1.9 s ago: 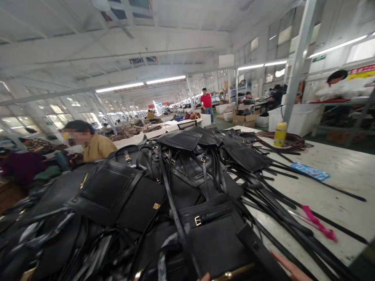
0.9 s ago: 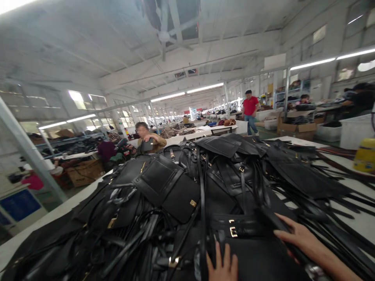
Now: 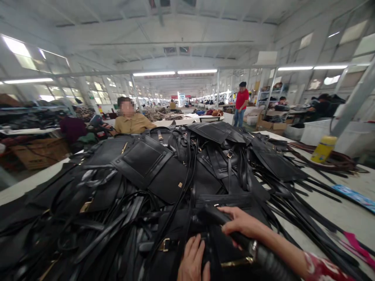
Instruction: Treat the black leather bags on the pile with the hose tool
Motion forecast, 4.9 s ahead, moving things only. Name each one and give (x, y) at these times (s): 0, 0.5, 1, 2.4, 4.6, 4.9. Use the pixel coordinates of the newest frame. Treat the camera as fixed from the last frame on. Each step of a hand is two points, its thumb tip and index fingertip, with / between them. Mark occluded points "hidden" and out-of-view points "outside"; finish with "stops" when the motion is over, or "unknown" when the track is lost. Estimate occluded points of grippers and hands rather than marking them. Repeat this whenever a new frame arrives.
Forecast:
black hose tool with nozzle: (229, 225) (248, 202) outside (304, 264) (213, 222) (219, 209)
black leather bag with gold hardware: (214, 238) (214, 238) (214, 238) (214, 238) (236, 230) (232, 226)
left hand: (203, 262)/(204, 243) (203, 257)/(204, 243) outside/(268, 266) outside/(271, 256) (222, 268)/(225, 257) unknown
right hand: (224, 229)/(212, 208) (246, 210)/(239, 189) outside outside/(299, 248) (217, 242)/(208, 213) (221, 229)/(216, 200)

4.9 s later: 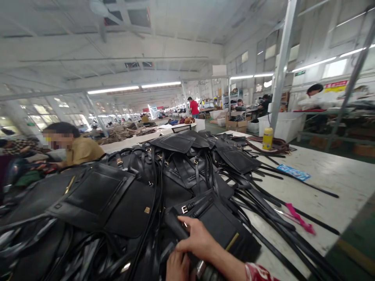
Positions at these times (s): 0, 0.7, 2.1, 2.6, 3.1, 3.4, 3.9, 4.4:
black hose tool with nozzle: (179, 229) (221, 200) hidden hidden hidden outside outside outside
black leather bag with gold hardware: (205, 239) (201, 232) (180, 252) hidden hidden hidden hidden hidden
right hand: (179, 253)/(177, 220) (217, 201)/(215, 190) unknown

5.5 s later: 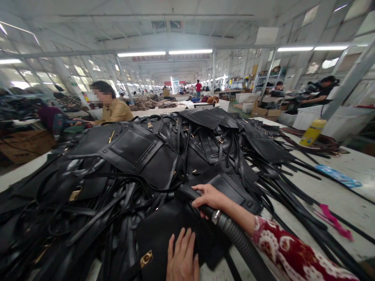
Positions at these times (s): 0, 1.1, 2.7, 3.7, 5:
black hose tool with nozzle: (196, 200) (229, 205) (253, 177) (311, 203) (280, 238)
black leather bag with gold hardware: (196, 219) (208, 207) (208, 211) hidden (204, 258)
left hand: (192, 255)/(196, 237) (193, 199)/(189, 189) (236, 230)/(236, 210) unknown
right hand: (193, 207)/(188, 190) (231, 224)/(225, 195) (252, 180)/(248, 168) (313, 207)/(304, 188) (291, 261)/(270, 222)

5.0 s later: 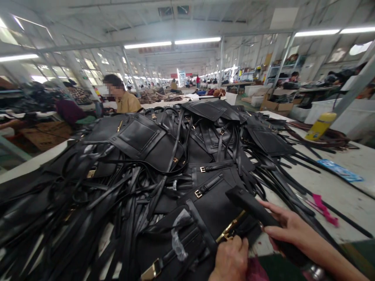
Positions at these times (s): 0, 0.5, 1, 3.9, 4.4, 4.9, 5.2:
black hose tool with nozzle: (258, 212) (189, 209) (189, 195) hidden hidden (276, 236) (269, 212)
right hand: (262, 227)/(253, 201) (191, 223)/(182, 204) (191, 211)/(184, 187) unknown

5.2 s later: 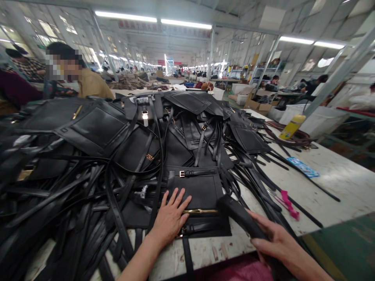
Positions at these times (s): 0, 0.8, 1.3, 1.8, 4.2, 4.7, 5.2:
black hose tool with nozzle: (243, 219) (249, 208) (230, 188) (185, 183) hidden hidden (288, 252)
black leather bag with gold hardware: (183, 201) (183, 201) (183, 201) (183, 201) (182, 212) (209, 164) (191, 224)
left hand: (186, 215)/(191, 199) (217, 220)/(215, 198) unknown
right hand: (252, 243)/(241, 212) (257, 221)/(250, 198) (234, 198)/(229, 183) (188, 188)/(182, 175) unknown

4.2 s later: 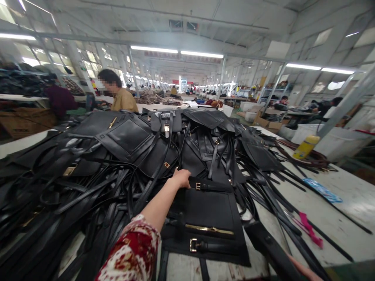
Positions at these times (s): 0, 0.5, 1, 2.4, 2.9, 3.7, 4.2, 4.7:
black hose tool with nozzle: hidden hidden (313, 269) (229, 215) outside (242, 265) (285, 236) outside
black leather bag with gold hardware: (199, 220) (233, 171) (212, 228) stops
left hand: (193, 185)/(191, 178) (210, 191)/(204, 194) (197, 247)/(202, 226) (198, 249)/(209, 235) (198, 246)/(208, 232) (196, 244)/(204, 227) (199, 235)/(205, 225) (278, 276)/(283, 263)

